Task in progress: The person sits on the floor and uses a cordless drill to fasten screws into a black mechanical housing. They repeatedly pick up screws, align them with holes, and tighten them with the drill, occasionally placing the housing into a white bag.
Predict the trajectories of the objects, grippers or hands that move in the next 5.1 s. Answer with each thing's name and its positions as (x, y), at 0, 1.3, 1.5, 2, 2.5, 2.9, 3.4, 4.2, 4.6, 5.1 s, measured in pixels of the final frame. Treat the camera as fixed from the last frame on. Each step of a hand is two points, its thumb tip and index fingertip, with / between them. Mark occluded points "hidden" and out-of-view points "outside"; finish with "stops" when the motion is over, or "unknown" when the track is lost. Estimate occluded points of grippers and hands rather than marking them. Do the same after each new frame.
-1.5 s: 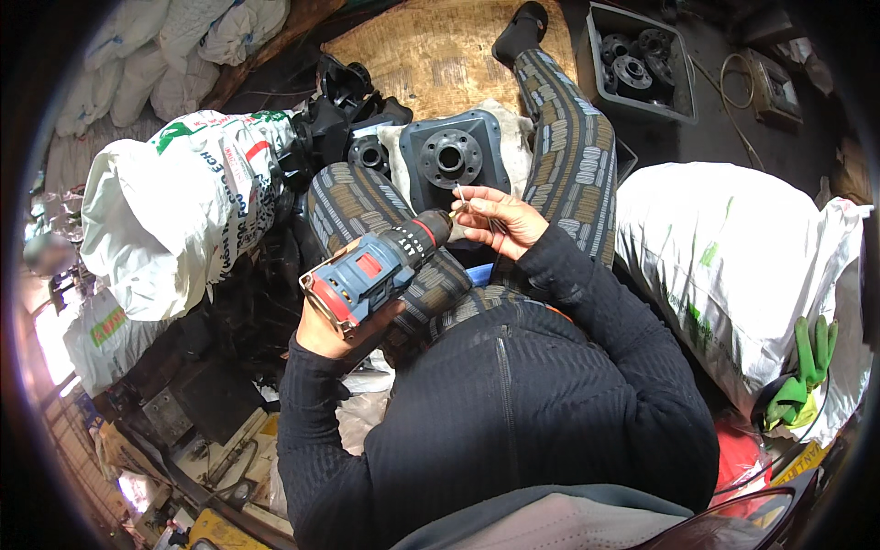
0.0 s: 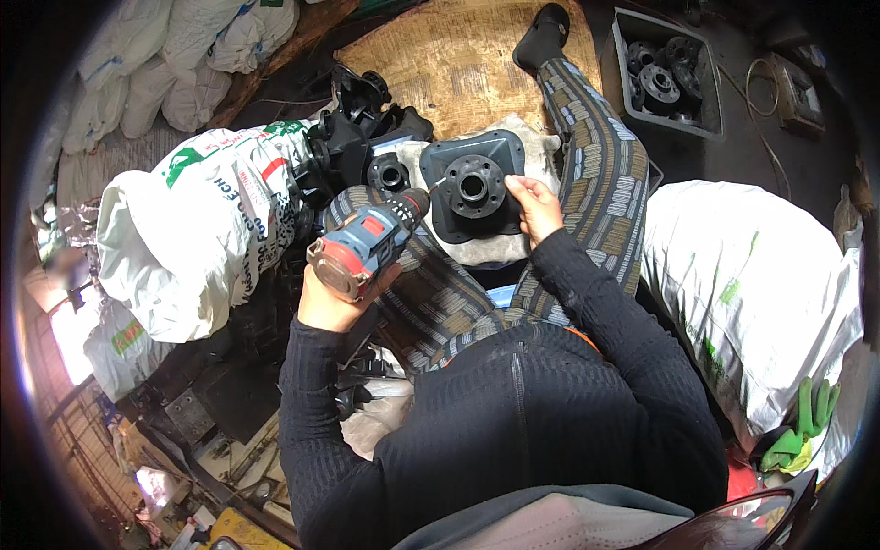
blue and red cordless drill: (364, 243) (401, 198) (402, 196) (428, 284) (421, 293) (414, 304) (429, 334) (386, 297) (396, 271) (397, 254)
handful of small silver screws: hidden hidden hidden (535, 227) (529, 242) (500, 248) hidden hidden hidden hidden
left hand: (392, 273)/(379, 240) (413, 225)/(409, 184) (414, 225)/(406, 192) (455, 320)/(442, 265) (450, 327)/(442, 288) (438, 341)/(428, 295) (428, 347)/(428, 290) (409, 319)/(405, 286) (416, 298)/(398, 248) (418, 286)/(396, 237)
right hand: (510, 182)/(509, 184) (480, 190)/(490, 205) (482, 188)/(491, 203) (530, 205)/(513, 180) (520, 219)/(495, 205) (510, 236)/(496, 232) (504, 249)/(494, 248) (515, 185)/(507, 191) (471, 161)/(488, 175) (477, 162)/(493, 183)

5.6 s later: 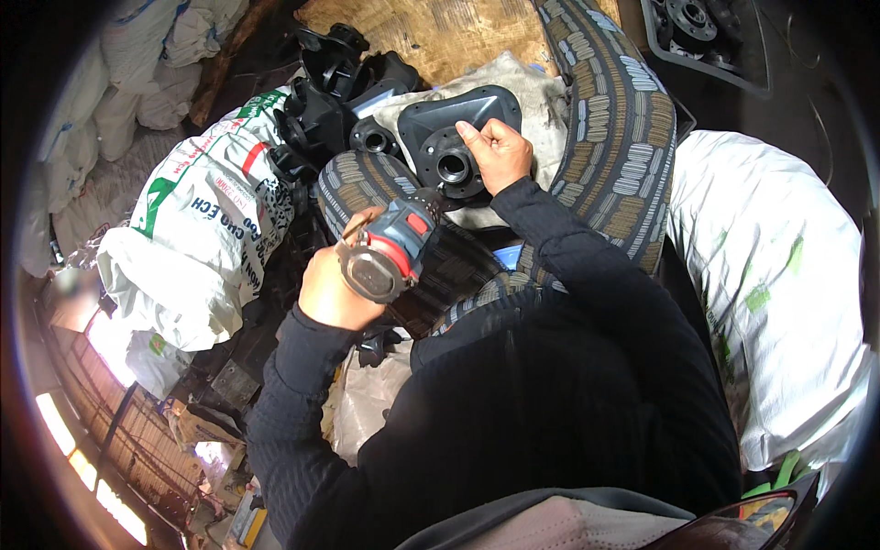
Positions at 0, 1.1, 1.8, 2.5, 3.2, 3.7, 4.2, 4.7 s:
blue and red cordless drill: (393, 243) (425, 274) (398, 284) (397, 290) (405, 235) (417, 250) (415, 229) (383, 255)
handful of small silver screws: hidden (532, 219) (527, 237) hidden hidden hidden hidden hidden
left hand: (409, 276)/(392, 228) (456, 342)/(442, 305) (433, 343)/(420, 313) (428, 344)/(419, 313) (429, 280)/(414, 238) (444, 280)/(432, 224) (443, 267)/(428, 222) (425, 317)/(410, 290)
right hand: (460, 126)/(487, 152) (548, 168)/(500, 170) (515, 218)/(503, 205) (505, 220)/(494, 211) (509, 123)/(498, 118) (450, 104)/(446, 100) (453, 99)/(458, 89) (516, 177)/(497, 170)

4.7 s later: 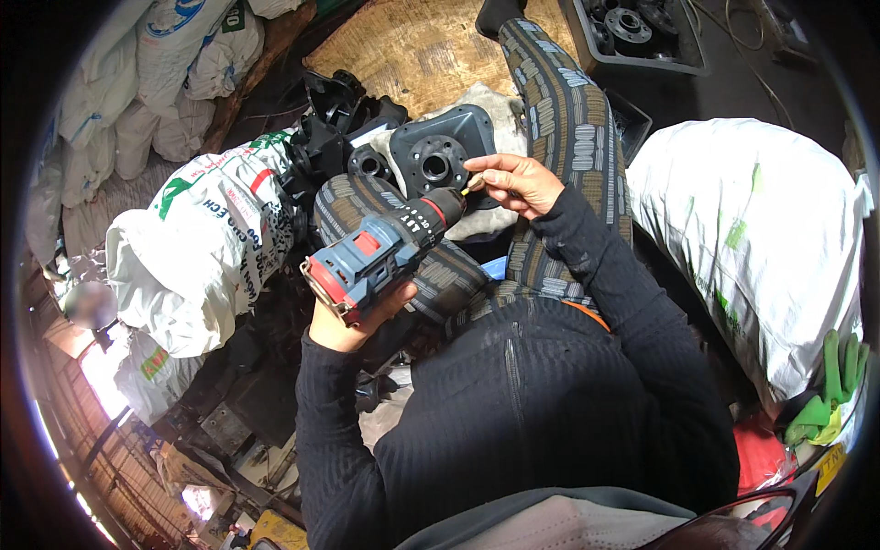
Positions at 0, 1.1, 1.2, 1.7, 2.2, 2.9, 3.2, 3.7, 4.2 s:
blue and red cordless drill: (373, 254) (362, 219) (366, 215) (392, 213) (399, 209) (420, 311) stops
black square housing with flange: (440, 155) (441, 156) (440, 154) (436, 143) (441, 141) (370, 157) (316, 266) hidden hidden
left hand: (409, 288)/(395, 262) (390, 241)/(384, 209) (391, 233)/(385, 203) (406, 227)/(398, 175) (415, 217)/(409, 171) (377, 305)/(346, 263) (311, 298)/(313, 287) (187, 268)/(184, 264) (168, 282)/(160, 275)
right hand: (487, 171)/(471, 169) (466, 134)/(463, 142) (456, 133)/(454, 148) (452, 140)/(448, 155) (456, 140)/(450, 155) (401, 123)/(394, 131) (328, 192)/(333, 204) (488, 118)/(484, 120) (656, 102)/(650, 97)

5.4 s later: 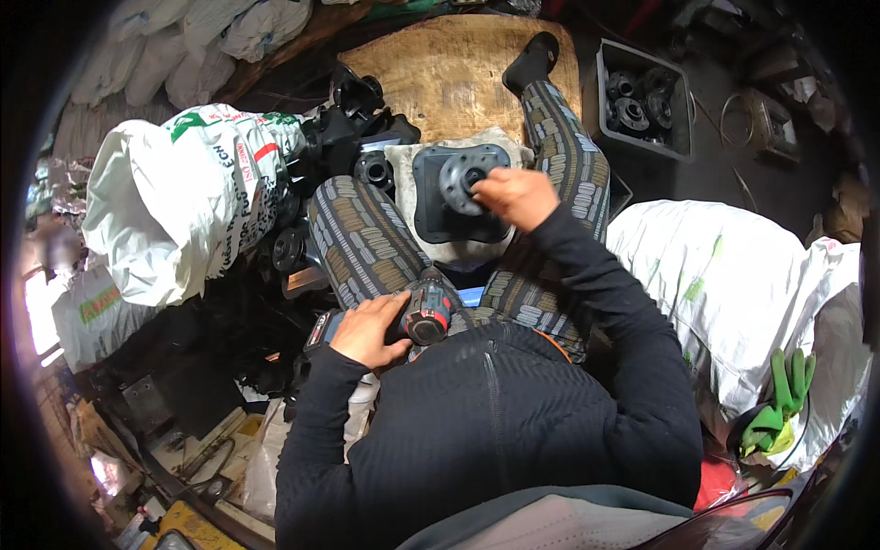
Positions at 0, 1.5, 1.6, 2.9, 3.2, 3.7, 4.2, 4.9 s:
blue and red cordless drill: (410, 313) (376, 294) (382, 292) (351, 255) (353, 250) (353, 245) (359, 182) (359, 167)
black square housing: (447, 199) (447, 199) (447, 199) (447, 199) (447, 199) (447, 199) (470, 172) (467, 173)
round black flange with holes: (470, 180) (458, 194) (458, 194) (456, 192) (463, 194) (462, 201) (455, 181) (451, 181)
left hand: (404, 342)/(409, 293) (398, 337)/(395, 271) (406, 331)/(404, 267) (383, 282)/(372, 246) (383, 279)/(376, 239) (387, 272)/(385, 240) (384, 221)/(380, 174) (383, 203)/(381, 169)
right hand: (488, 194)/(488, 186) (496, 212)/(459, 212) (493, 211)/(455, 215) (480, 186)/(486, 188) (479, 183)/(480, 188) (479, 193)/(484, 196) (469, 181)/(477, 185) (462, 184)/(466, 188)

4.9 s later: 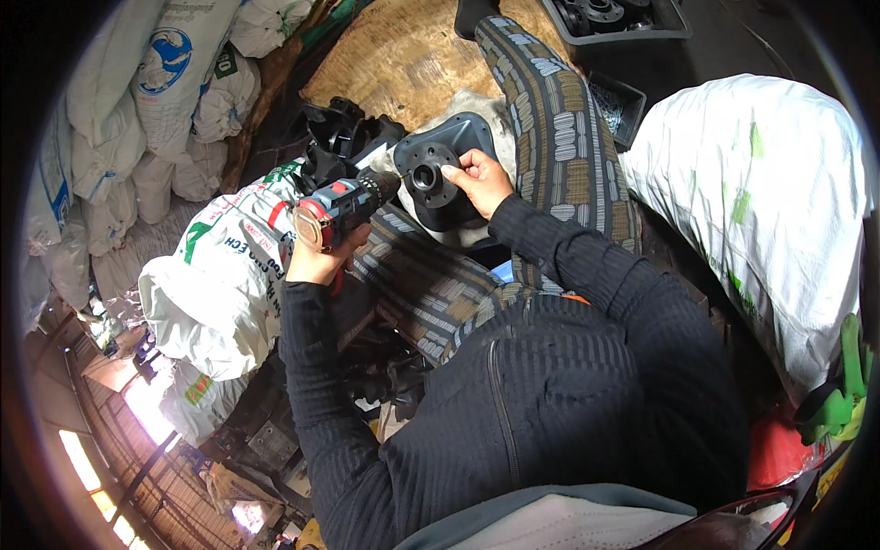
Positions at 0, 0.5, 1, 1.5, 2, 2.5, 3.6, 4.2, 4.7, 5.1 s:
blue and red cordless drill: (338, 208) (351, 200) (368, 207) (365, 265) (404, 291) (389, 295) (364, 250) (387, 250) (367, 265) (414, 311)
handful of small silver screws: hidden hidden hidden (505, 195) (500, 219) hidden hidden hidden hidden hidden
left hand: (365, 234)/(352, 204) (378, 226)/(363, 196) (379, 225)/(374, 196) (400, 285)/(389, 248) (432, 317)/(418, 277) (417, 326)/(405, 293) (391, 274)/(375, 239) (405, 273)/(389, 233) (400, 283)/(396, 256) (444, 341)/(433, 300)
right hand: (443, 171)/(452, 171) (453, 184)/(475, 188) (460, 191)/(479, 194) (508, 149)/(481, 157) (493, 166)/(461, 181) (482, 214)/(466, 208) (458, 173)/(463, 170) (457, 176)/(463, 172) (497, 188)/(489, 139) (523, 239)/(475, 166)

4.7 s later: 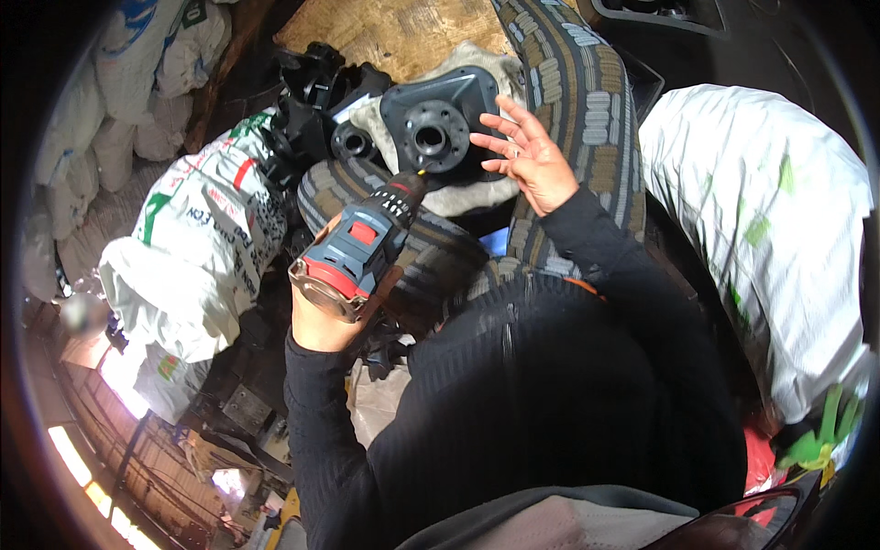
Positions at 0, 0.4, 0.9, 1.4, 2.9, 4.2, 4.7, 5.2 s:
blue and red cordless drill: (353, 250) (410, 308) (408, 314) (382, 286) (384, 232) (394, 294) (353, 210) (390, 156)
left hand: (392, 271)/(389, 241) (443, 340)/(434, 297) (433, 345)/(428, 307) (416, 312)/(408, 277) (421, 258)/(413, 227) (432, 317)/(426, 284) (394, 238)/(379, 203) (379, 220)/(380, 186)
right hand: (503, 161)/(499, 104) (530, 224)/(494, 142) (528, 232)/(453, 169) (499, 173)/(475, 103) (612, 95)/(608, 93) (524, 162)/(504, 164) (459, 107)/(451, 95) (350, 234)/(336, 179)

